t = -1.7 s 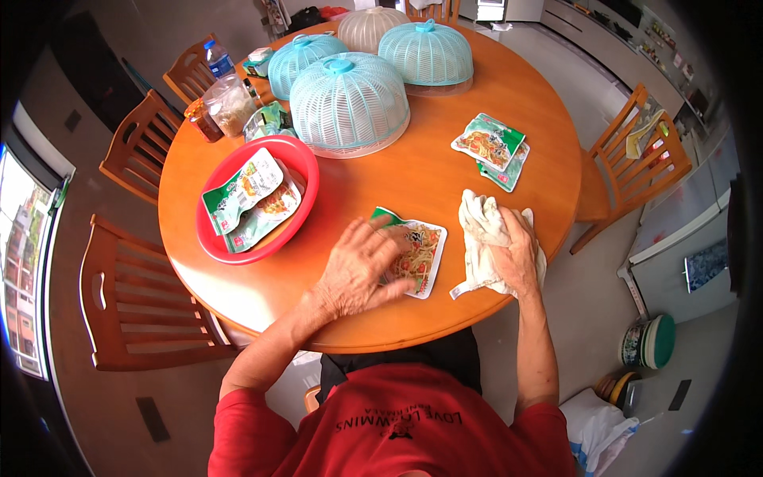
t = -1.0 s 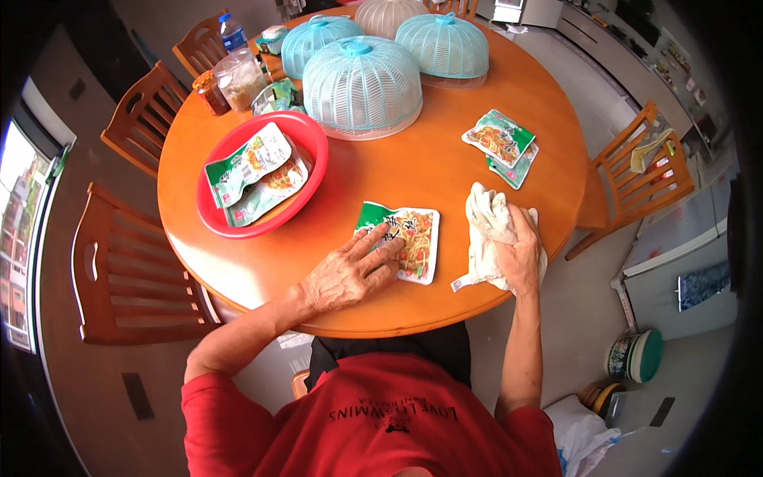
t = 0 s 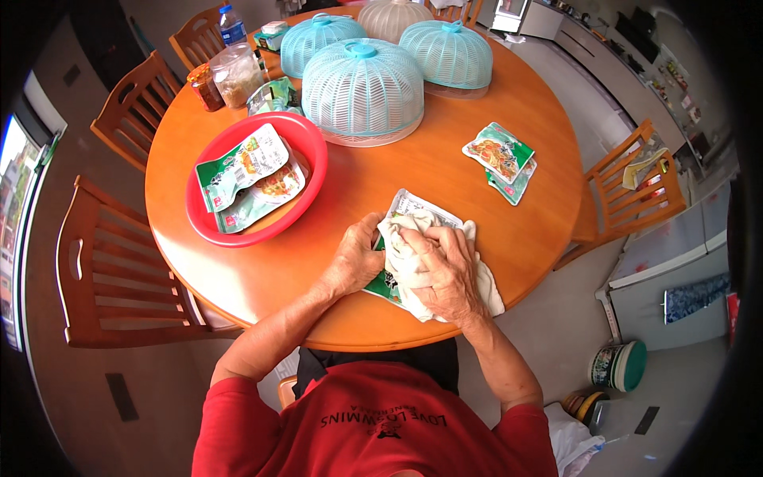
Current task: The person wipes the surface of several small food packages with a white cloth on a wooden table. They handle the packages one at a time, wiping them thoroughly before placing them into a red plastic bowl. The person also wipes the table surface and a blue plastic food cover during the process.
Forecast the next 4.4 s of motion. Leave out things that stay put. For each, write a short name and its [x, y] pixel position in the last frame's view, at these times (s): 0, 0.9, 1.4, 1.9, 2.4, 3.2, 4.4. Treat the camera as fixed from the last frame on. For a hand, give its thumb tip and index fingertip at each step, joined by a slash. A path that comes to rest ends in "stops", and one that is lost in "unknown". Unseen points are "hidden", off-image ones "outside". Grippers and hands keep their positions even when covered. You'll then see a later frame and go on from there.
white cloth: [429, 262] [413, 243] [435, 269] [434, 229] [419, 296] [420, 224] [413, 213]
green and white food packet: [411, 248] [402, 261] [414, 245] [404, 237] [406, 240] [409, 238] [412, 247]
left hand: [406, 248]/[400, 224] [403, 251]/[402, 219] [398, 240]/[390, 202] [374, 216]/[388, 211] [387, 216]/[398, 221] [362, 191]/[395, 212] [384, 218]/[395, 221]
right hand: [408, 269]/[404, 232] [406, 242]/[395, 206] [425, 278]/[419, 247] [418, 236]/[420, 208] [400, 328]/[380, 305] [401, 218]/[401, 186] [394, 204]/[395, 186]

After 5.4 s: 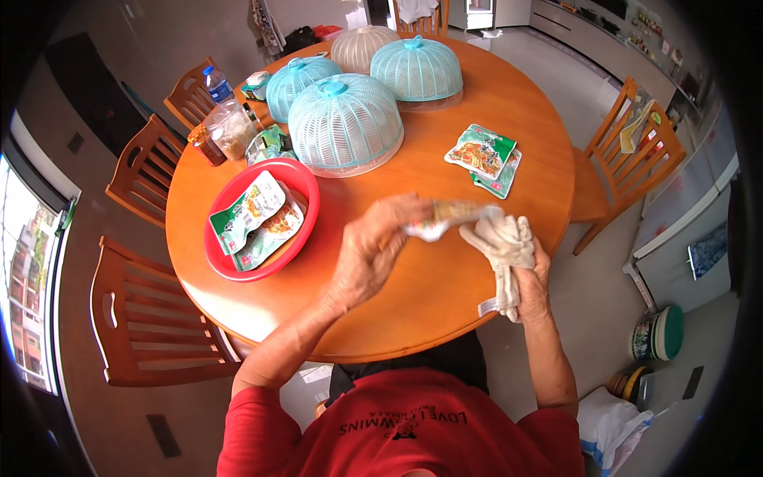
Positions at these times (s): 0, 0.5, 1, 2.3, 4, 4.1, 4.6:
white cloth: [505, 256] [439, 284] [421, 238] [447, 291] [459, 284] [465, 303] [412, 263]
green and white food packet: [447, 218] [411, 278] [422, 289] [416, 273] [423, 263] [423, 264] [402, 273]
left hand: [411, 235]/[429, 215] [418, 347]/[425, 321] [428, 348]/[430, 315] [421, 303]/[414, 303] [414, 244]/[408, 223] [415, 251]/[405, 218] [398, 262]/[363, 194]
right hand: [505, 251]/[508, 226] [424, 284]/[421, 246] [405, 239]/[400, 215] [442, 289]/[430, 270] [463, 289]/[441, 263] [465, 307]/[449, 284] [410, 265]/[397, 236]

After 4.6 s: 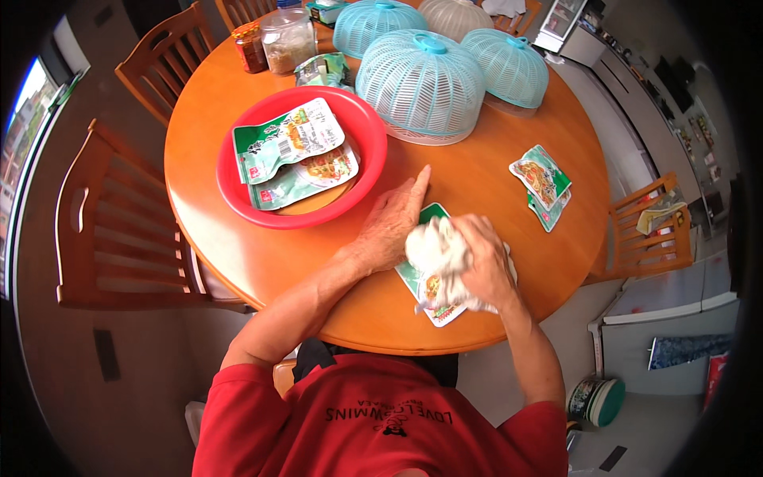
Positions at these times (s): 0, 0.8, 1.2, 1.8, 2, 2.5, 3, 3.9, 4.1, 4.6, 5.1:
white cloth: [449, 260] [465, 275] [448, 281] [458, 256] [437, 257] [495, 297] [507, 258] [447, 245] [428, 275] [502, 261] [507, 272]
green and white food packet: [432, 265] [430, 258] [432, 253] [432, 241] [441, 236] [439, 244] [441, 244] [437, 238] [440, 235] [441, 232] [357, 152]
left hand: [428, 250]/[424, 168] [427, 236]/[413, 208] [444, 235]/[418, 195] [419, 207]/[429, 210] [406, 205]/[420, 211] [419, 218]/[424, 218] [423, 232]/[426, 224] [392, 181]/[421, 203] [397, 190]/[416, 208] [415, 216]/[425, 213] [303, 146]/[317, 139]
right hand: [445, 260]/[445, 227] [454, 298]/[460, 272] [435, 304]/[437, 282] [446, 259]/[452, 231] [413, 272]/[408, 244] [485, 299]/[498, 268] [495, 254]/[506, 235] [418, 254]/[415, 226] [407, 296]/[396, 270] [492, 257]/[496, 228] [503, 265]/[509, 240]

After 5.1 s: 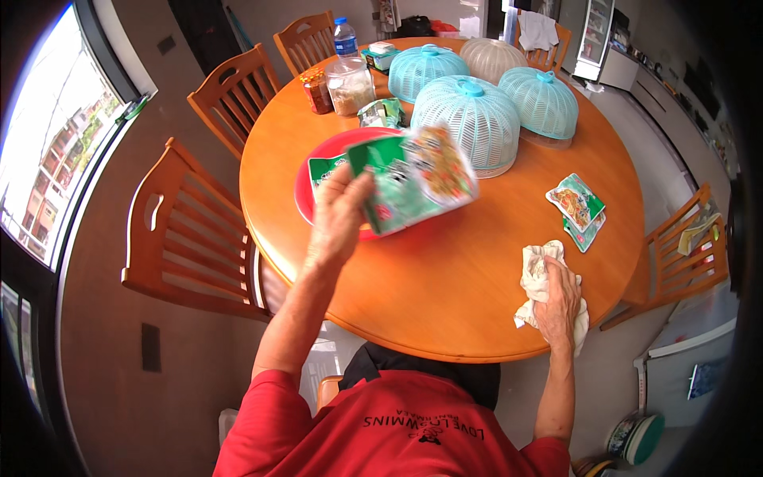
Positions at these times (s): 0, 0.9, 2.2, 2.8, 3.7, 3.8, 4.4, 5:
white cloth: [546, 292] [550, 287] [574, 291] [489, 277] [508, 322] [534, 284] [496, 256] [495, 309]
green and white food packet: [412, 179] [371, 182] stops
green and white food packet: [576, 200] [576, 200] [507, 270] [487, 263] [485, 291] stops
left hand: [370, 174]/[381, 170] [370, 187]/[364, 149] [446, 269]/[466, 253] [458, 318]/[469, 296] [454, 301]/[471, 287] [469, 330]/[486, 310] [482, 365]/[495, 333] [468, 369]/[478, 346]
right hand: [543, 286]/[547, 262] [545, 289]/[552, 270] [577, 290]/[593, 276] [477, 271]/[486, 244] [507, 327]/[509, 291] [513, 298]/[525, 262] [483, 257]/[487, 231] [478, 316]/[476, 291]

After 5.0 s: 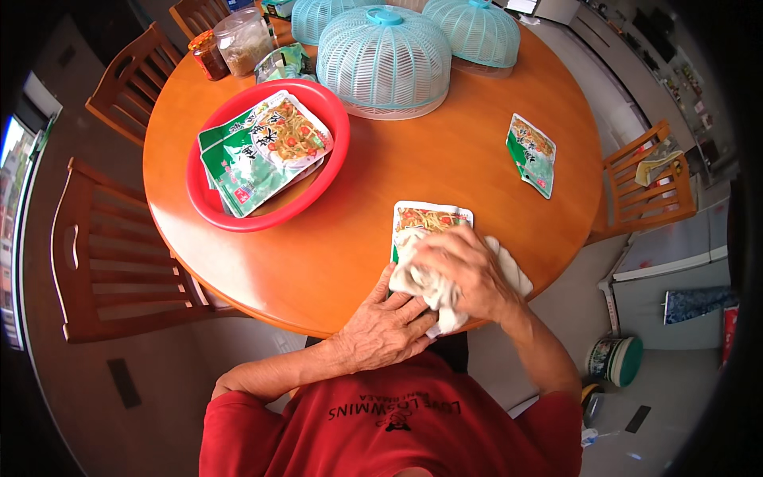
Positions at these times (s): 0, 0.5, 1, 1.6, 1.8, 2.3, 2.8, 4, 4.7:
white cloth: [447, 274] [417, 236] [424, 246] [461, 253] [468, 293] [478, 252] [438, 276] [447, 287] [518, 237]
green and white food packet: [430, 253] [430, 268] [429, 276] [431, 262] [435, 262] [431, 250] [426, 225] [416, 223] [452, 206]
left hand: [428, 341]/[434, 314] [429, 338]/[442, 301] [427, 343]/[440, 312] [430, 335]/[442, 304] [422, 312]/[430, 283] [418, 246]/[432, 205] [402, 219]/[411, 189] [408, 217]/[372, 177] [421, 239]/[444, 226]
right hand: [427, 284]/[420, 257] [397, 244]/[388, 222] [409, 253]/[400, 228] [447, 274]/[445, 244] [461, 310]/[453, 293] [466, 254]/[461, 228] [415, 291]/[411, 273] [431, 298]/[425, 272] [523, 228]/[530, 197]

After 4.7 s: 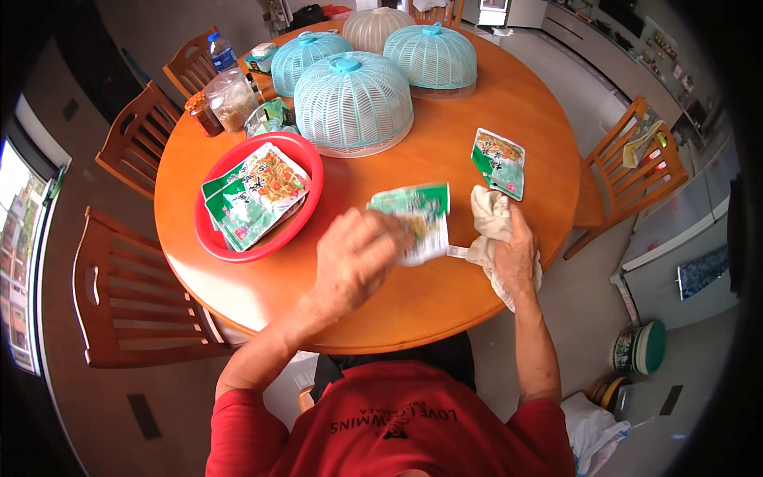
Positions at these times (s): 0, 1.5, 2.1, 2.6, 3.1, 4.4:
white cloth: [496, 242] [412, 229] [443, 222] [476, 259] [419, 245] [453, 262]
green and white food packet: [411, 222] [404, 272] [417, 250] [416, 251] [400, 266] [402, 255]
left hand: [390, 256]/[405, 240] [401, 332]/[417, 302] [381, 214]/[372, 199] [375, 214]/[368, 215] [378, 214]/[368, 217] [384, 219]/[372, 230]
right hand: [499, 233]/[501, 202] [398, 228]/[386, 206] [430, 216]/[421, 195] [480, 261]/[470, 247] [402, 264]/[393, 242] [449, 275]/[440, 260]

